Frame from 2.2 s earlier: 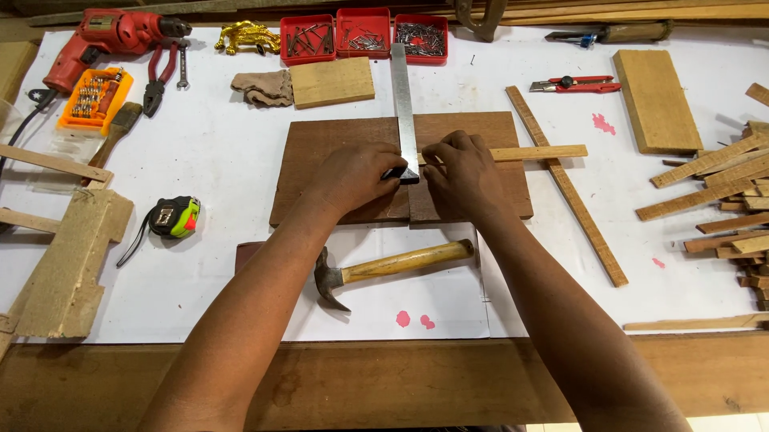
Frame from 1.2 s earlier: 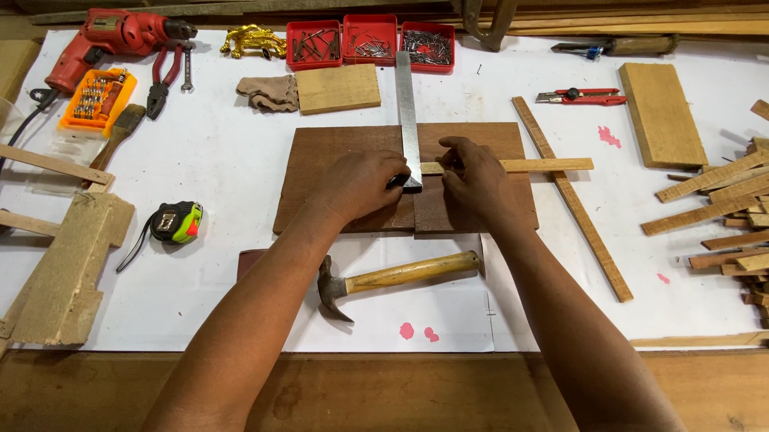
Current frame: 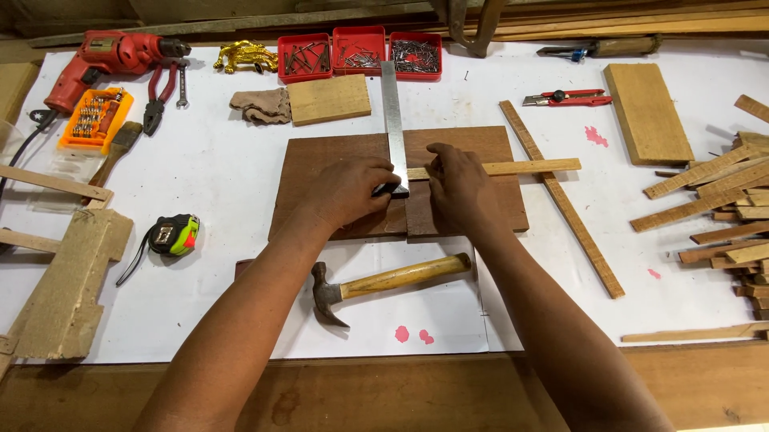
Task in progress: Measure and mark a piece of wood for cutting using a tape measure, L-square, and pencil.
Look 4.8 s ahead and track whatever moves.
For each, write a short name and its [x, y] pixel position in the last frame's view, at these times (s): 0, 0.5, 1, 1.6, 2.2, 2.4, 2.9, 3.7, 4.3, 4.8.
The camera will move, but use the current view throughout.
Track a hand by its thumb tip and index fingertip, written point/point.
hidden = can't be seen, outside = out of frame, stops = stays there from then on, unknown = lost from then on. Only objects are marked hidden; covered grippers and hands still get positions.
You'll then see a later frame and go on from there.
metal L-square: [394, 137] [387, 139] [411, 131] [395, 137] [397, 137] [396, 135] [397, 137] [396, 142] [402, 144] [362, 128]
red pencil: hidden hidden hidden [435, 150] [429, 154] [428, 154] [428, 158] [427, 164] hidden hidden
left hand: [388, 197]/[396, 181] [381, 198]/[388, 176] [329, 212]/[329, 208] [397, 204]/[395, 177] [398, 200]/[397, 180] [398, 199]/[395, 179] [399, 199]/[396, 181] [399, 202]/[399, 177] [379, 198]/[385, 181] [344, 201]/[356, 180]
right hand: [428, 171]/[432, 148] [404, 203]/[409, 185] [351, 214]/[354, 213] [421, 158]/[426, 156] [416, 162]/[421, 160] [416, 162]/[420, 161] [417, 165]/[418, 163] [416, 177]/[431, 180] [415, 206]/[438, 194] [378, 198]/[387, 178]

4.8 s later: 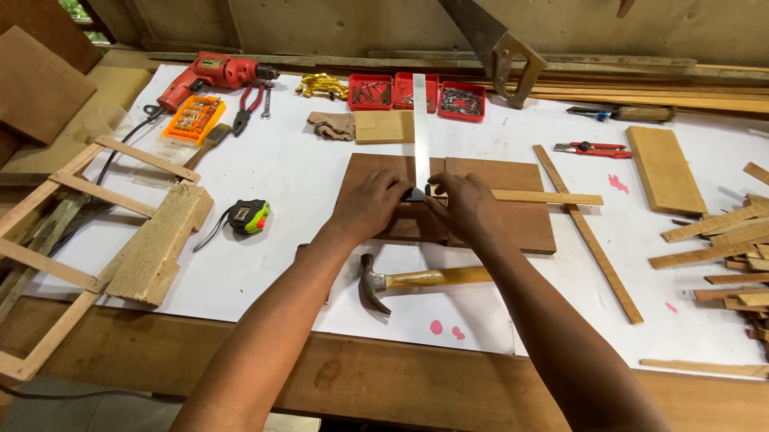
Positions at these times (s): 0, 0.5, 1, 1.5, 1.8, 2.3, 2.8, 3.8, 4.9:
metal L-square: [422, 142] [293, 122] [287, 130] [296, 124] stops
red pencil: hidden [465, 213] [465, 213] [465, 213] [459, 210] [393, 203] [270, 234] [241, 237] [241, 237]
light yellow wood strip: [507, 196] [507, 196] [507, 196] [507, 196] [507, 196] [507, 196] [507, 196] [495, 177] [489, 196]
left hand: [395, 200]/[408, 184] [284, 181]/[290, 160] [272, 175]/[280, 161] [369, 178]/[377, 153] [456, 210]/[462, 198] [384, 206]/[383, 204] [250, 237]/[250, 237] [472, 202]/[473, 189] [462, 196]/[464, 190]
right hand: [425, 200]/[433, 186] [313, 169]/[310, 162] [297, 173]/[295, 167] [373, 184]/[371, 172] [459, 218]/[470, 206] [398, 206]/[408, 201] [279, 231]/[283, 226] [484, 196]/[487, 189] [510, 200]/[507, 191]

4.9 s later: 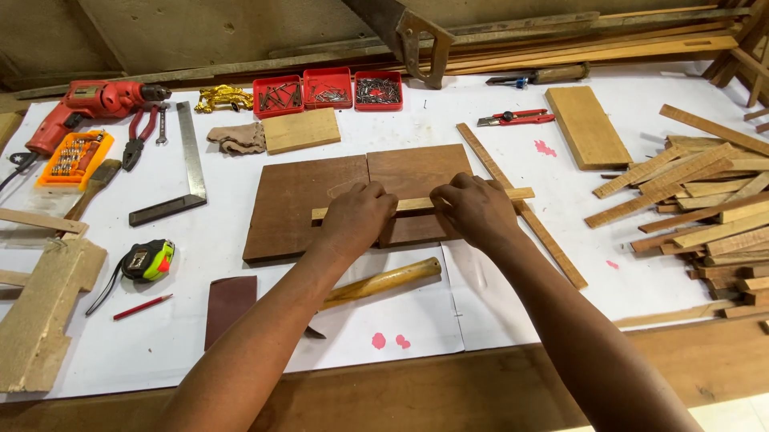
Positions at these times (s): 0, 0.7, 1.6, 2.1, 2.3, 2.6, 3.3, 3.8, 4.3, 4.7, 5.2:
light yellow wood strip: [421, 204] [375, 179] [375, 160] [364, 160] stops
tan wood strip: [520, 206] [520, 206] [520, 206] [503, 204] [515, 203] [523, 199] [432, 165] [365, 211] stops
black and green tape measure: [147, 260] [147, 260] [147, 260] [147, 260] [147, 260] [147, 260] [147, 260] [147, 260] [147, 260] [147, 260] [166, 246]
left hand: [389, 212]/[390, 204] [339, 187]/[339, 177] [383, 172]/[382, 152] [489, 196]/[499, 189] [502, 194]/[509, 194] [516, 191]/[520, 193] [425, 167]/[423, 156] [352, 215]/[352, 206] [351, 218]/[349, 199] [247, 238]/[238, 213] [180, 261]/[149, 233]
right hand: [438, 206]/[435, 197] [394, 181]/[384, 174] [422, 174]/[422, 152] [516, 210]/[519, 193] [519, 215]/[525, 203] [531, 211]/[539, 202] [452, 178]/[459, 164] [391, 210]/[390, 201] [378, 212]/[376, 197] [270, 228]/[259, 211] [177, 244]/[173, 236]

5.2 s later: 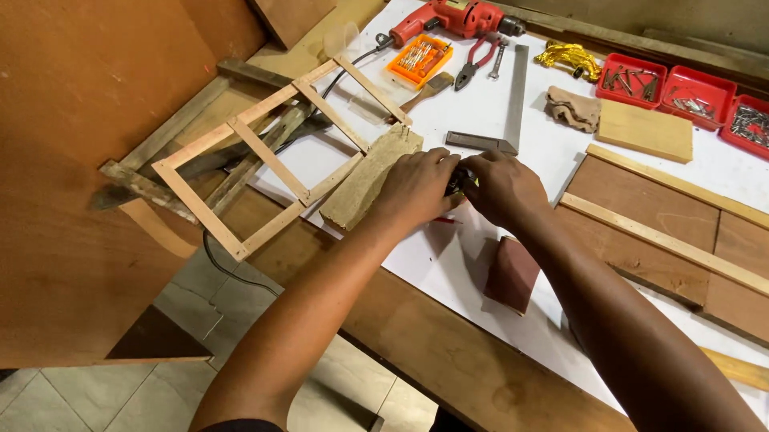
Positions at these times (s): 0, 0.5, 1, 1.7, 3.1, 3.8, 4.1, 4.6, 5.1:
tan wood strip: [679, 251] [679, 251] [679, 251] [679, 251] [729, 283] stops
black and green tape measure: [458, 179] [469, 175] [666, 208] outside [686, 243] [632, 219] [594, 206] [596, 209] [556, 199]
left hand: [461, 198]/[455, 161] [470, 193]/[473, 150] [696, 234]/[684, 203] outside [701, 267]/[669, 240] [641, 243]/[626, 219] [606, 230]/[586, 207] [610, 230]/[576, 209] [574, 212]/[551, 204]
right hand: [466, 182]/[465, 172] [482, 182]/[476, 156] [680, 216]/[681, 202] outside [747, 300]/[752, 280] [715, 276]/[716, 277] [675, 270]/[682, 268] [604, 234]/[613, 229] [605, 236]/[612, 234]

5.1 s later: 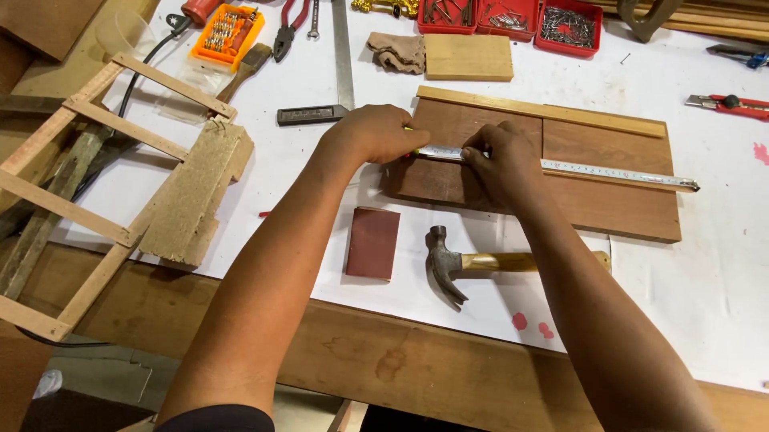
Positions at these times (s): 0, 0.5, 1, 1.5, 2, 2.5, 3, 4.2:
red pencil: [266, 214] [266, 214] [266, 214] [266, 214] [266, 214] [277, 197] [413, 151] [683, 153]
black and green tape measure: [405, 132] [357, 129] [352, 138] [343, 164] [336, 143] stops
left hand: [426, 140]/[411, 137] [368, 135]/[355, 129] [365, 138]/[350, 132] [381, 146]/[372, 129] [338, 156]/[330, 131] [265, 189]/[266, 190] [408, 149]/[400, 143] [633, 166]/[633, 154]
right hand: [465, 153]/[471, 149] [467, 151]/[474, 149] [467, 148]/[472, 146] [460, 147]/[467, 138] [360, 161]/[359, 145] [299, 183]/[304, 181] [432, 150]/[429, 146] [670, 164]/[669, 157]

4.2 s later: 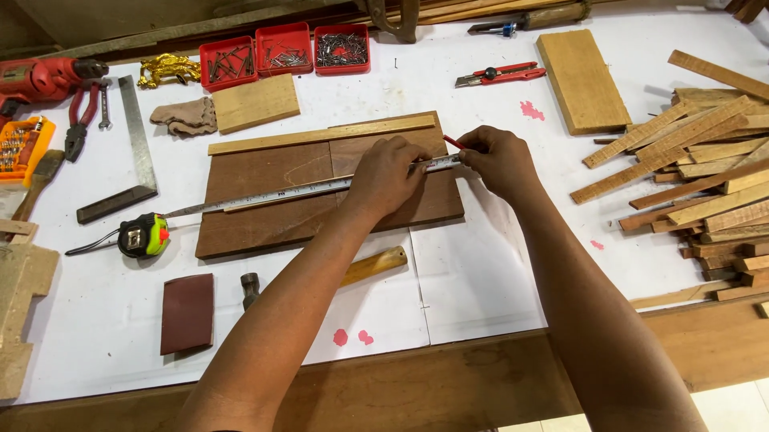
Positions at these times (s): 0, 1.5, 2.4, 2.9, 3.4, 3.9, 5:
red pencil: [457, 144] [415, 150] [412, 152] [409, 153] [415, 154] [414, 150] [357, 166]
left hand: [427, 166]/[426, 155] [385, 188]/[379, 181] [384, 187]/[380, 182] [385, 187]/[383, 184] [321, 203]/[324, 193] stops
right hand: [462, 153]/[463, 146] [409, 149]/[409, 151] [404, 155]/[405, 154] [400, 154]/[404, 151] [408, 155]/[411, 152] [406, 150]/[410, 151] [348, 167]/[352, 167]

